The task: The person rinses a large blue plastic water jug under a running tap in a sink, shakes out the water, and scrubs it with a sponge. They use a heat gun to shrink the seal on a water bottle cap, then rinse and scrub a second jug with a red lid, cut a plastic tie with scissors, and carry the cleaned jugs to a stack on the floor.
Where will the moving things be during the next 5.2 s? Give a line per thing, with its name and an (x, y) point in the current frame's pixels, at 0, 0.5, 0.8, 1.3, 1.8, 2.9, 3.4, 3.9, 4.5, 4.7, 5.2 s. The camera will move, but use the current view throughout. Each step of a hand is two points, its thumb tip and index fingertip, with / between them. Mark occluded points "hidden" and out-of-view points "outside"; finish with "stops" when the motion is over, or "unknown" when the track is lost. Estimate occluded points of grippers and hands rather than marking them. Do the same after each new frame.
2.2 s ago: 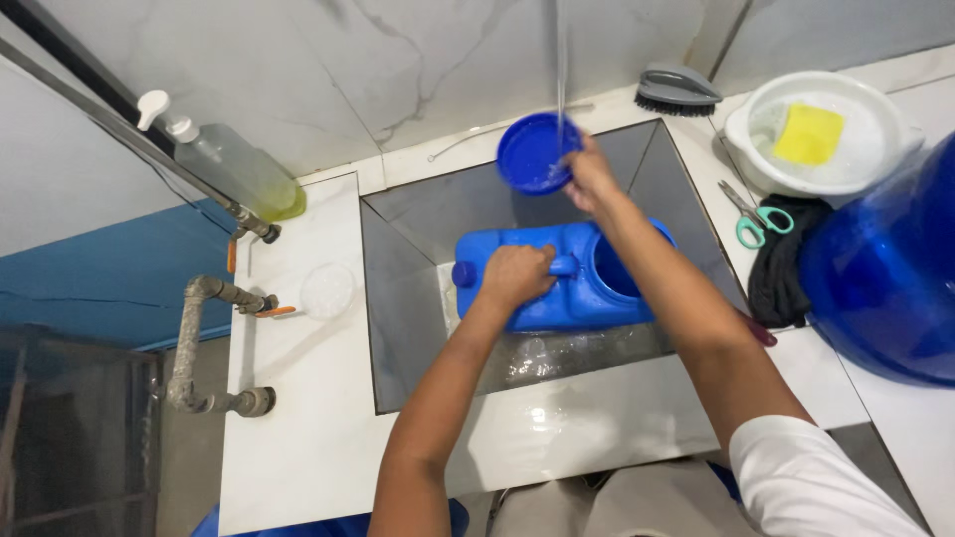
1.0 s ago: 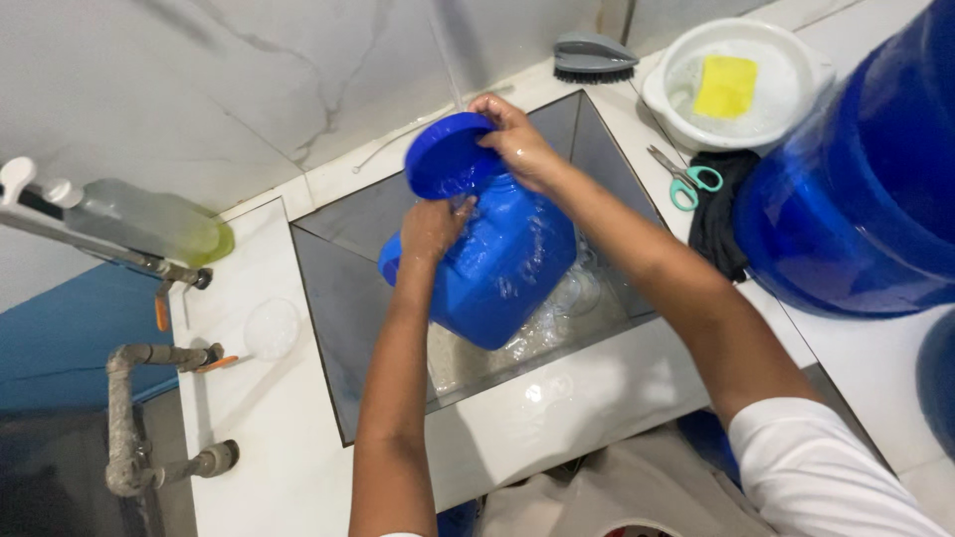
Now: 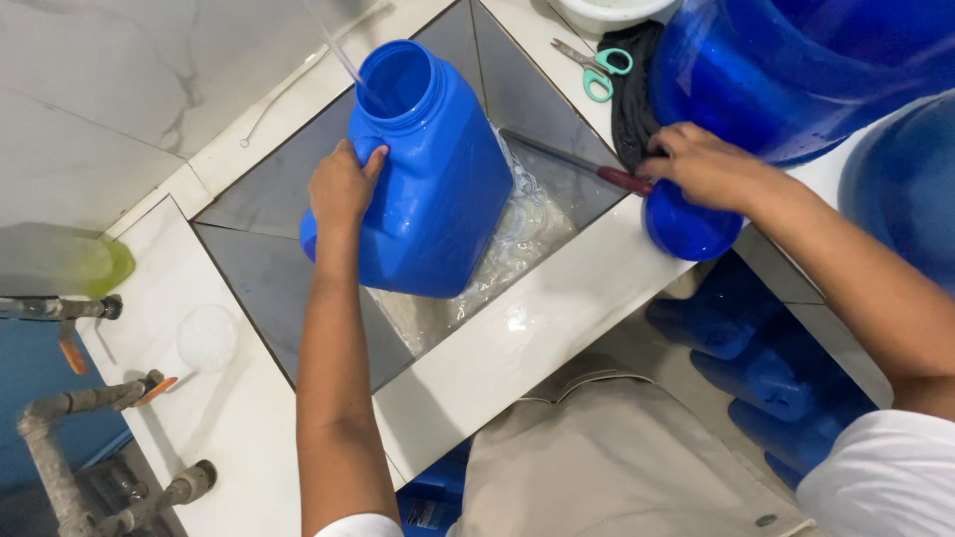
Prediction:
blue rectangular plastic jug: (418, 182) (418, 192) (401, 192) (416, 155) (392, 190) (327, 189) (331, 183) (331, 206) (340, 202) (364, 199) (363, 189)
round dark blue jug lid: (692, 218) (723, 184) stops
yellow and green sponge: outside outside outside outside outside outside outside outside (439, 40) (439, 55) outside
left hand: (386, 150)/(353, 162) (384, 162)/(363, 181) (349, 181)/(337, 199) (380, 121)/(372, 119) (371, 205)/(353, 205) (241, 188)/(232, 229) (264, 183)/(246, 217) (260, 217)/(252, 256) (193, 276)/(182, 296) (223, 275)/(199, 286) (256, 256)/(236, 258)
right hand: (684, 182)/(640, 175) (374, 65)/(371, 80) (366, 49)/(367, 65) (340, 7)/(338, 27) (366, 11)/(363, 26) (386, 90)/(387, 95) (414, 106)/(409, 112) outside (440, 76)/(416, 51) (433, 96)/(417, 87) outside

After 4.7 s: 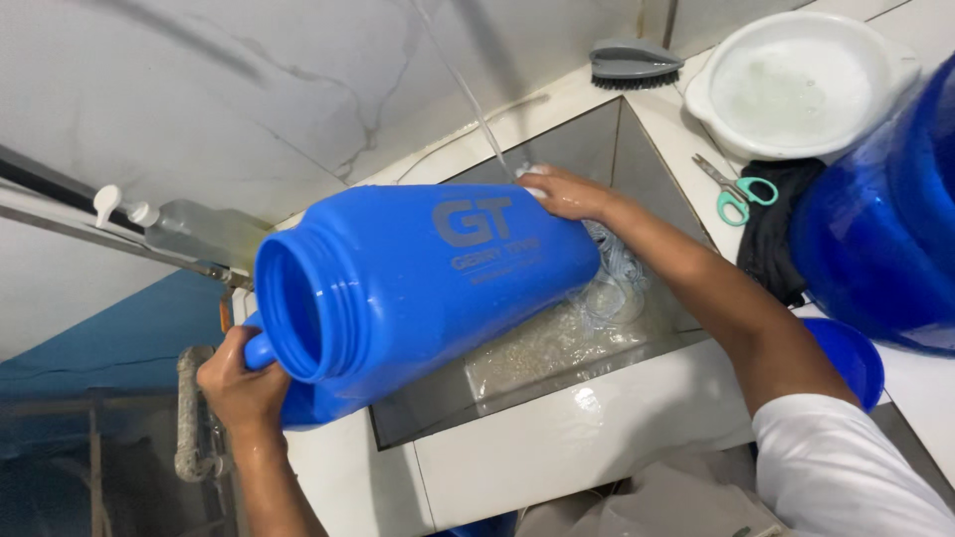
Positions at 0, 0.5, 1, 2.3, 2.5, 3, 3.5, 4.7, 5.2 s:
blue rectangular plastic jug: (425, 291) (430, 278) (479, 295) (438, 284) (378, 243) (464, 232) (474, 234) (521, 238) (499, 273)
yellow and green sponge: (531, 178) (699, 47) (776, 124) stops
left hand: (285, 334)/(264, 339) (319, 319)/(304, 315) (431, 290)/(416, 294) (369, 348)/(397, 348) (270, 358)/(307, 339) (388, 201)/(333, 119) (157, 243)/(247, 206) (520, 205)/(501, 191) (484, 243)/(463, 238)
right hand: (523, 201)/(513, 187) (676, 66)/(681, 52) (451, 138)/(436, 125) (417, 222)/(404, 169) (406, 117)/(428, 65) (508, 226)/(491, 222) (571, 174)/(570, 165) unknown

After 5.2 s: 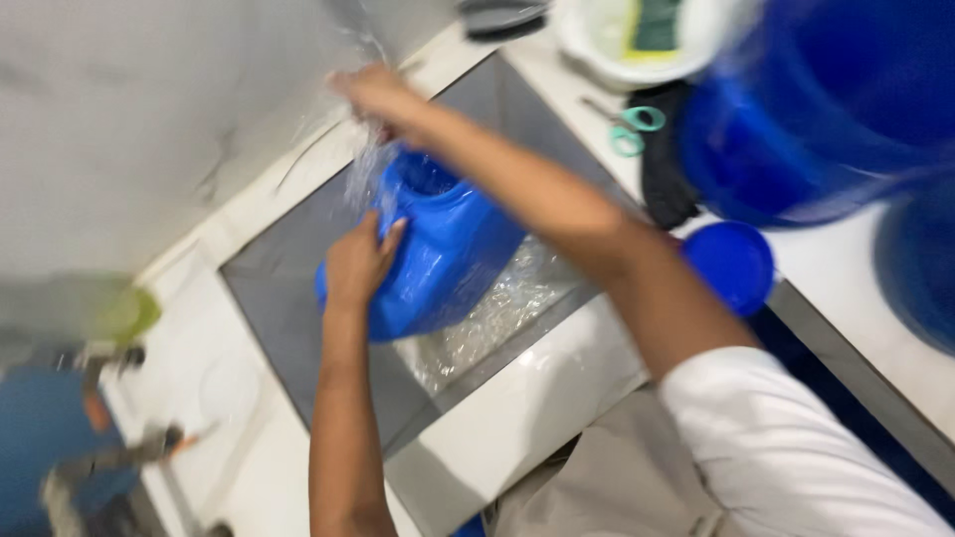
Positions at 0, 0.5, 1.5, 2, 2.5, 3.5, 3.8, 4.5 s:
blue rectangular plastic jug: (425, 251) (426, 277) (434, 286) (276, 228) (113, 302) (224, 226) (57, 324) (399, 277)
left hand: (401, 222)/(376, 222) (379, 232)/(355, 238) (389, 242)/(393, 239) (266, 345)/(293, 329) (66, 476)/(108, 428) (110, 497)/(150, 452) (33, 536)/(77, 490) (216, 273)/(129, 144)
right hand: (327, 75)/(348, 99) (352, 135)/(358, 151) (417, 230)/(391, 188) (209, 126)/(186, 42) (187, 56)/(195, 0) unknown

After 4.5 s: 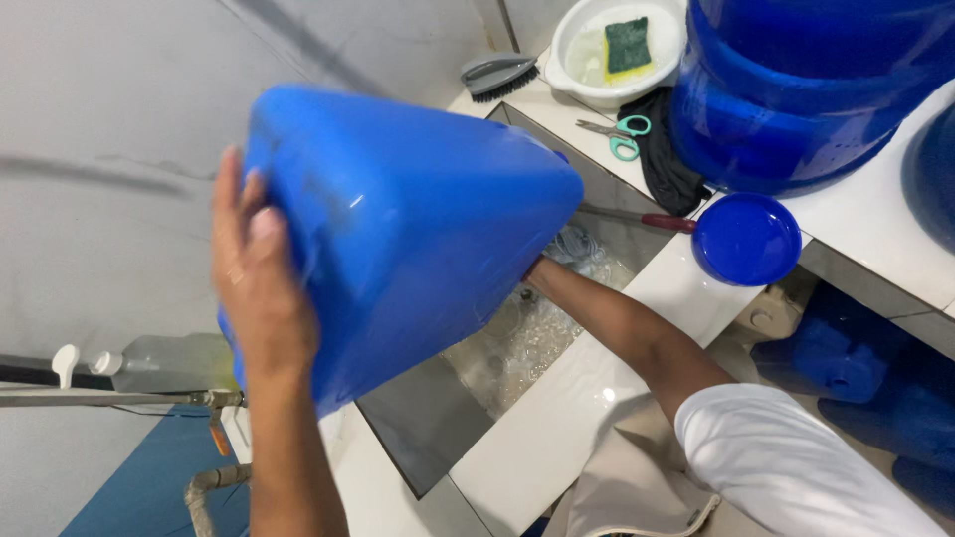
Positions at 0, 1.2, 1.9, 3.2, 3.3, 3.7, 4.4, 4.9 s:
blue rectangular plastic jug: (395, 231) (557, 311) (740, 309) stops
left hand: (266, 214)/(219, 155) (544, 297)/(532, 271) outside outside outside outside outside outside
right hand: (459, 215)/(442, 219) (574, 275)/(568, 226) outside outside outside outside outside outside

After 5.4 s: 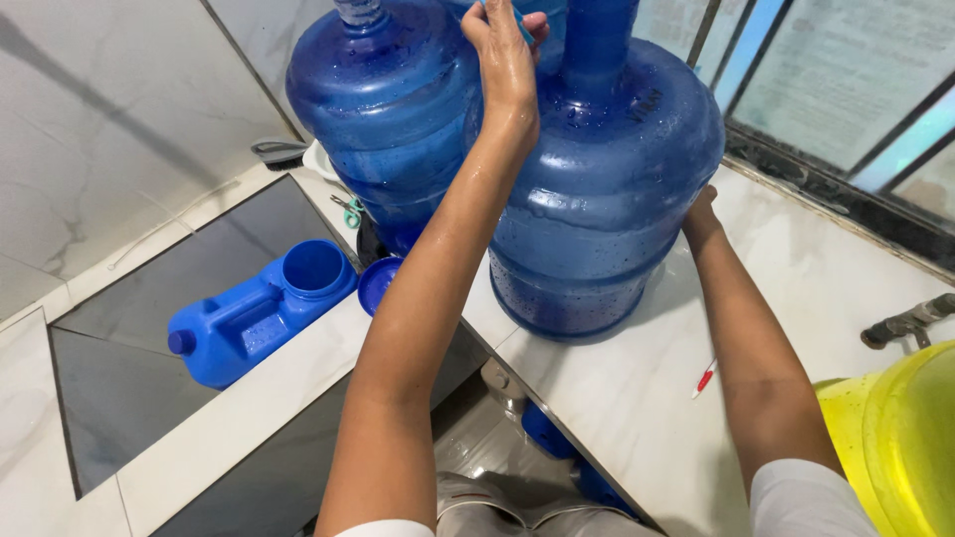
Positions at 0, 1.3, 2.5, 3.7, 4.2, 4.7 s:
small light blue bottle cap: (522, 28) (510, 27) (507, 31) hidden hidden outside
right hand: (643, 169)/(668, 131) (644, 204)/(676, 150) (647, 212)/(666, 174) (643, 213)/(662, 172) (642, 193)/(662, 158) (644, 186)/(657, 152)

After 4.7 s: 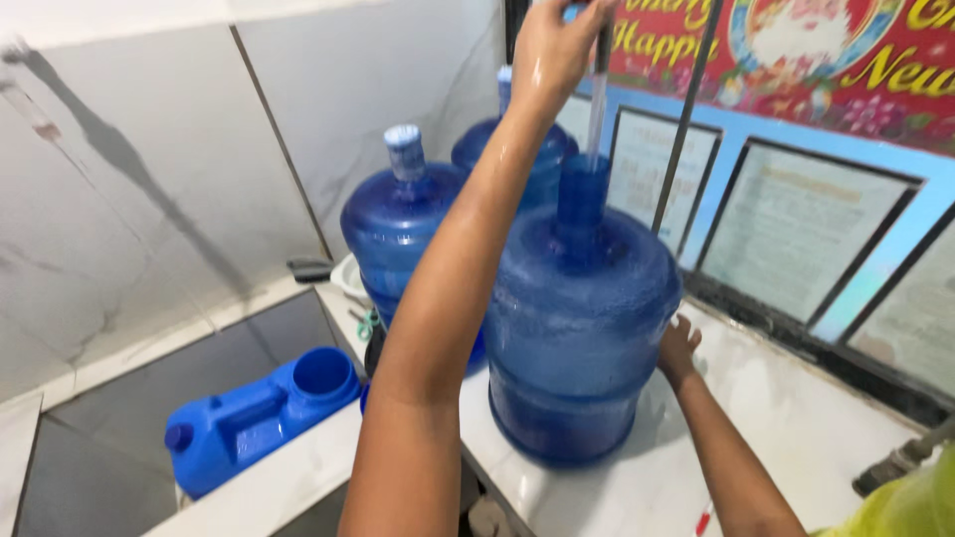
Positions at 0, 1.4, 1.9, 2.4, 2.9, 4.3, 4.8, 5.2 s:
small light blue bottle cap: (573, 10) (516, 198) (518, 203) (519, 203) (521, 195) hidden hidden (527, 170)
left hand: outside (497, 169)/(520, 170) (496, 174)/(513, 175) (497, 172)/(513, 175) (495, 159)/(529, 173) (606, 177)/(598, 168) (589, 176)/(583, 176) (670, 279)/(671, 219)
right hand: (629, 324)/(638, 296) (631, 347)/(649, 315) (634, 346)/(645, 321) (641, 349)/(661, 319) (641, 359)/(666, 322) (639, 145)/(618, 139) (577, 135)/(556, 130) outside

